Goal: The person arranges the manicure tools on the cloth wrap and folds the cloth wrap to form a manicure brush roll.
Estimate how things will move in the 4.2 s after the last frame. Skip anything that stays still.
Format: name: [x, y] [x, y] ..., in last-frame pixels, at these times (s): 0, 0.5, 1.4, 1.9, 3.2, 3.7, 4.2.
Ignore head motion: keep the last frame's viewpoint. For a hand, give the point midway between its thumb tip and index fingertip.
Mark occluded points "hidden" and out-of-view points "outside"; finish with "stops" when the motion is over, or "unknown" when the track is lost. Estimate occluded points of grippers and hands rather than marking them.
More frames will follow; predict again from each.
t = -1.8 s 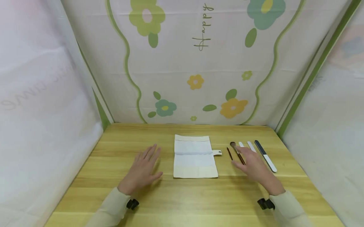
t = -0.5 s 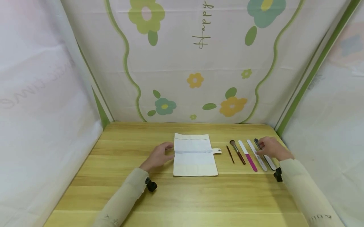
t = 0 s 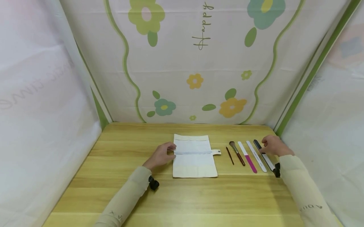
dark gray and white nail file: [265, 156] [264, 156] [263, 157] [263, 157] [263, 153] [256, 150] [241, 146]
right hand: [264, 149] [266, 150] [263, 154] [263, 153] [260, 148] [252, 144] [238, 140]

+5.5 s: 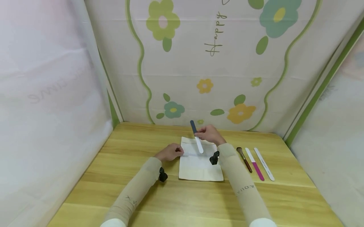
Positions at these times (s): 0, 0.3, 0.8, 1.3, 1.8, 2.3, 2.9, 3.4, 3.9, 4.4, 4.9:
dark gray and white nail file: [197, 137] [192, 135] [188, 134] [186, 136] [187, 139] [186, 143] [186, 146] [186, 148] [186, 149] stops
right hand: [196, 135] [191, 133] [188, 132] [186, 133] [187, 138] [187, 142] [186, 145] stops

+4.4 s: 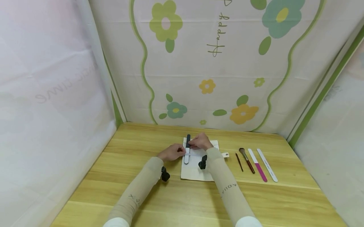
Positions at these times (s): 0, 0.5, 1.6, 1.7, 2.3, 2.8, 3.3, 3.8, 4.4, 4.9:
dark gray and white nail file: [188, 149] [187, 151] [188, 152] [188, 152] [187, 153] [188, 153] [188, 154] stops
left hand: [185, 154] [185, 154] [183, 168] stops

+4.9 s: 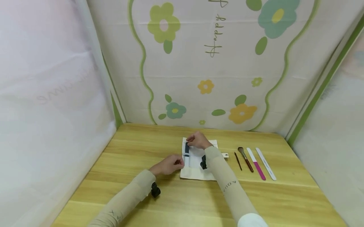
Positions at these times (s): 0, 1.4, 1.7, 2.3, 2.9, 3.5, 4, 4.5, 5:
left hand: [183, 168] [188, 157] [192, 155] stops
right hand: [187, 144] [219, 149] [233, 156] [261, 163] [270, 161] [267, 159] [266, 162] stops

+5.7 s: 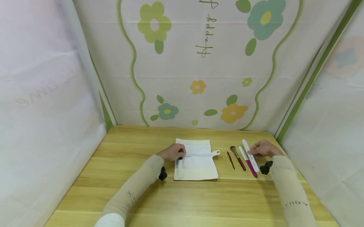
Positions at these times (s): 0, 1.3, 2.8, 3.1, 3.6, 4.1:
white nail file: [251, 156] [201, 136] [187, 138] [188, 142] [187, 148] [188, 151]
right hand: [251, 154] [201, 134] [188, 137] [188, 141] [187, 146] [188, 149]

